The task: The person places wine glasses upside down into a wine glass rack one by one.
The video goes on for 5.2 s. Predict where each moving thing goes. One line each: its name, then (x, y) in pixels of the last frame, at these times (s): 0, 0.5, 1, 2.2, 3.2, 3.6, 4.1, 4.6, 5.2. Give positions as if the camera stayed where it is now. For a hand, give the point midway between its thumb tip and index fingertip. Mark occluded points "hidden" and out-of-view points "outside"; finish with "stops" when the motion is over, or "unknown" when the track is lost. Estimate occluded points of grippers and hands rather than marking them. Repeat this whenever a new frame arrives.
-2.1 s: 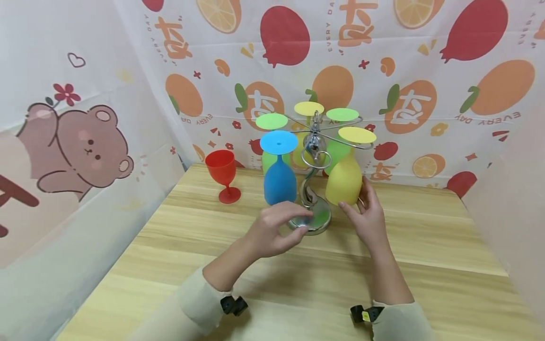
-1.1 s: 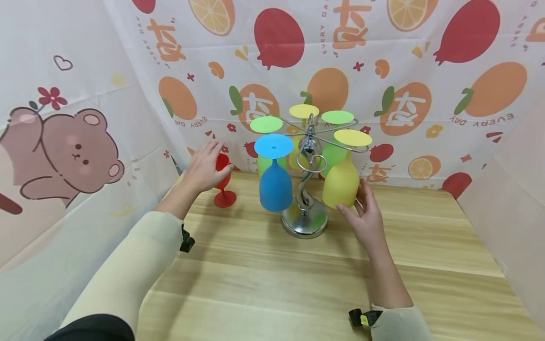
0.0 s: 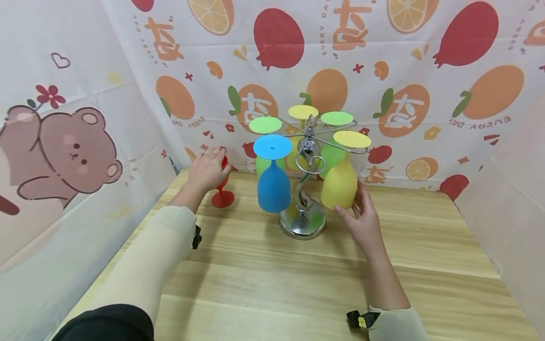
red plastic wine glass: (221, 177) (219, 177) (220, 178) (223, 179) (237, 214) (242, 219) (243, 219) (254, 221) (291, 224)
left hand: (214, 157) (213, 158) (212, 158) (215, 163) (216, 184) (216, 191) (215, 189) (224, 189) (254, 194)

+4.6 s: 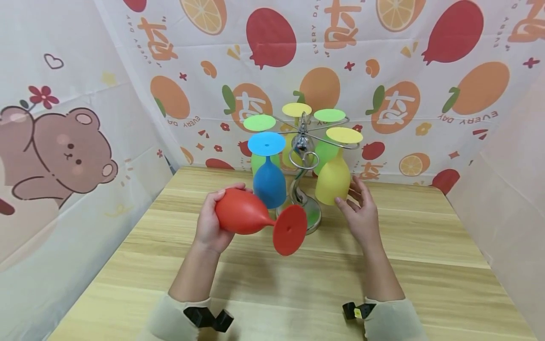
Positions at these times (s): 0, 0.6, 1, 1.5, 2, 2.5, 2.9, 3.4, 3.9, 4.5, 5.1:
red plastic wine glass: (249, 214) (285, 217) (309, 216) (315, 211) (319, 203) (320, 196) (320, 196) (320, 193) (319, 192) (319, 188) (315, 187)
left hand: (220, 186) (249, 191) (271, 192) (277, 190) (281, 191) (290, 198) (292, 200) (292, 201) (293, 201) (295, 201) (291, 199)
right hand: (331, 186) (331, 193) (300, 216) (300, 219) (308, 212) (322, 202) (317, 205) (311, 205) (312, 202) stops

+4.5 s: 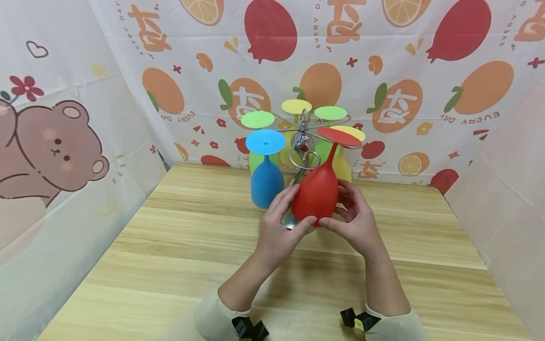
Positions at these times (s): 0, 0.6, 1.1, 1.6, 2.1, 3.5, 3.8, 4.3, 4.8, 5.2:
red plastic wine glass: (319, 189) (315, 188) (310, 187) (306, 189) stops

